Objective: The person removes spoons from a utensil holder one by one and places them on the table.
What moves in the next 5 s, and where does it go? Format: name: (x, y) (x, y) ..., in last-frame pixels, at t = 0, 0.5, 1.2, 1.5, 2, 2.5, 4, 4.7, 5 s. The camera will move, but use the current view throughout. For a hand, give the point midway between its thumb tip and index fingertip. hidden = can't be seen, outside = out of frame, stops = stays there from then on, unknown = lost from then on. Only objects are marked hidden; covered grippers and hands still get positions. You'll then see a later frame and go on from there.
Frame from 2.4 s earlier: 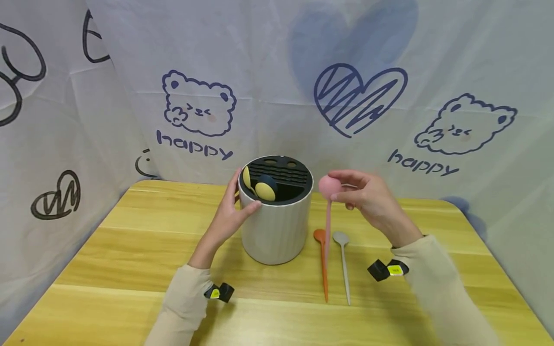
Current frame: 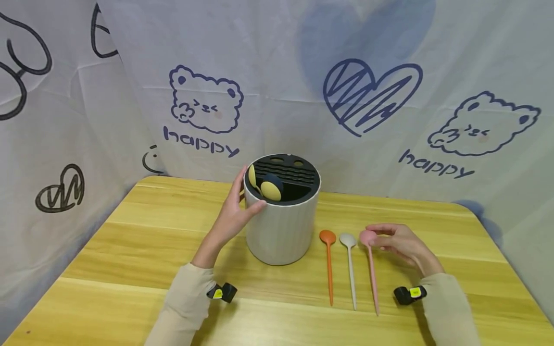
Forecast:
right hand: (361, 232) (363, 235) (360, 235) (361, 234) (363, 216) (337, 221) (286, 174) (276, 182) (275, 183)

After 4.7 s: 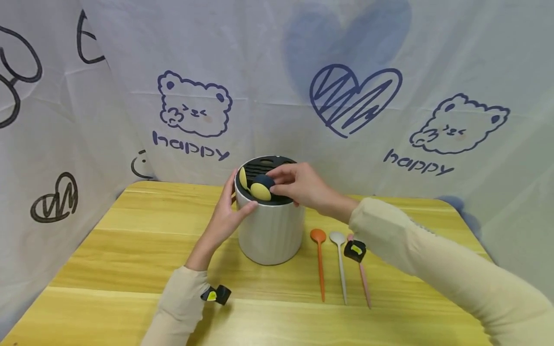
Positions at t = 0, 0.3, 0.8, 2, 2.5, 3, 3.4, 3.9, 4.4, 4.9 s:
navy blue spoon: (265, 181) (265, 181) (266, 177) (282, 166) (289, 155) (299, 135) (305, 145) (312, 176) (314, 191) (320, 210)
right hand: (267, 184) (266, 185) (267, 176) (282, 149) (291, 136) (302, 111) (307, 119) (310, 151) (311, 166) (316, 184)

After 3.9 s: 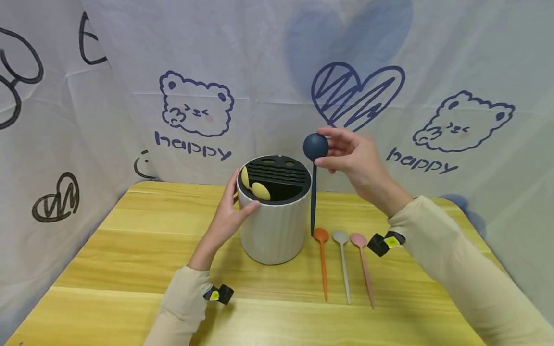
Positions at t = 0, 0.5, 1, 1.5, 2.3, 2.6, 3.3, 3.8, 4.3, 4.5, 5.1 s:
navy blue spoon: (314, 175) (316, 189) (325, 202) (335, 220) (345, 242) (355, 243) (382, 247) (387, 254) (386, 262) stops
right hand: (311, 149) (313, 165) (318, 183) (327, 200) (338, 220) (348, 220) (370, 223) (373, 230) (369, 234) stops

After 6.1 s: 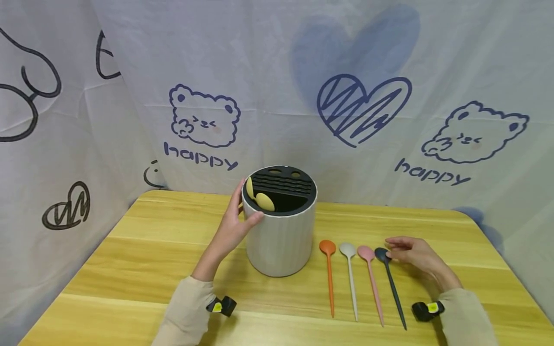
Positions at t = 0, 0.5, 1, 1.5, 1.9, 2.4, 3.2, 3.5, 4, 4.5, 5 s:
right hand: (379, 243) (370, 228) (344, 235) (325, 228) (315, 210) (294, 193) (275, 186) (268, 192) (265, 197) (266, 199) (271, 199)

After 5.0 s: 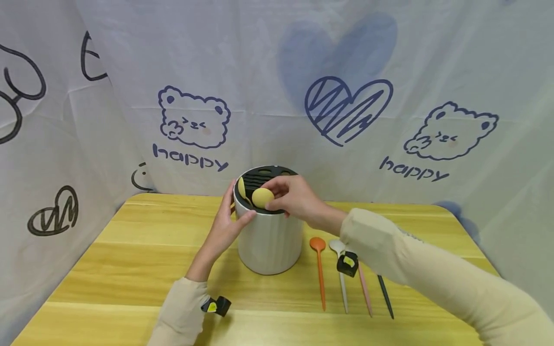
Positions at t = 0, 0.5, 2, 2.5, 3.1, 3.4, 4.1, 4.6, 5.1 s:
yellow spoon: (262, 198) (265, 193) (289, 155) (296, 148) (301, 198) (300, 211) (308, 236) (317, 246) (330, 243)
right hand: (262, 198) (266, 192) (294, 134) (299, 125) (299, 174) (296, 186) (304, 206) (313, 213) (325, 213)

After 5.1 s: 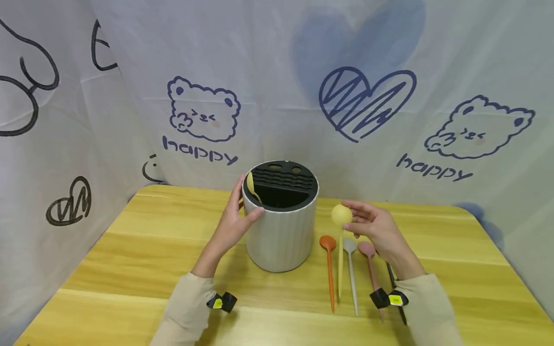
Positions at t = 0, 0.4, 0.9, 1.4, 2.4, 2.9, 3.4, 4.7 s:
yellow spoon: (341, 243) (357, 253) (372, 253) (386, 262) (410, 277) stops
right hand: (337, 212) (348, 220) (362, 219) (375, 229) (396, 243) (397, 244) (396, 245) (395, 239)

